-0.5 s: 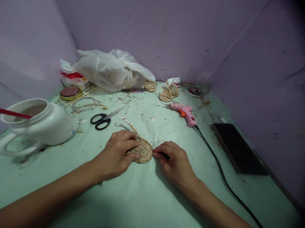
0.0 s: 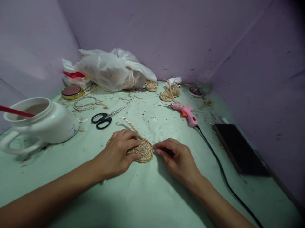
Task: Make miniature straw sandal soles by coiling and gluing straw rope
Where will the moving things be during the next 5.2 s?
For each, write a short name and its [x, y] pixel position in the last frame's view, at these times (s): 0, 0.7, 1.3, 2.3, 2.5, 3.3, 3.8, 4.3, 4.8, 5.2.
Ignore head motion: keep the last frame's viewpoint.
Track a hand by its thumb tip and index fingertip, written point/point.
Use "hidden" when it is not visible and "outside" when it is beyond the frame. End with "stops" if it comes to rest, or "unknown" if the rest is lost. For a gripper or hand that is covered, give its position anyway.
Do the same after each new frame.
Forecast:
coiled straw rope sandal sole: [136, 151] [136, 150] [135, 149] [135, 149] [135, 149] [135, 149] [135, 150] [129, 153] [132, 156] [134, 150]
left hand: [138, 153]/[142, 146] [138, 154]/[142, 146] [136, 135]/[140, 138] [139, 159]/[137, 146] [138, 158]/[137, 147] [135, 159]/[138, 145] [136, 160]/[140, 145] [120, 138]/[130, 135] [134, 165]/[133, 153] [130, 150]/[132, 152]
right hand: [158, 150]/[153, 150] [156, 144]/[150, 144] [137, 161]/[145, 141] [137, 159]/[147, 143] [138, 158]/[145, 144] [149, 158]/[150, 148] [153, 158]/[153, 149] [142, 160]/[138, 148] [142, 161]/[132, 155] [145, 160]/[129, 160]

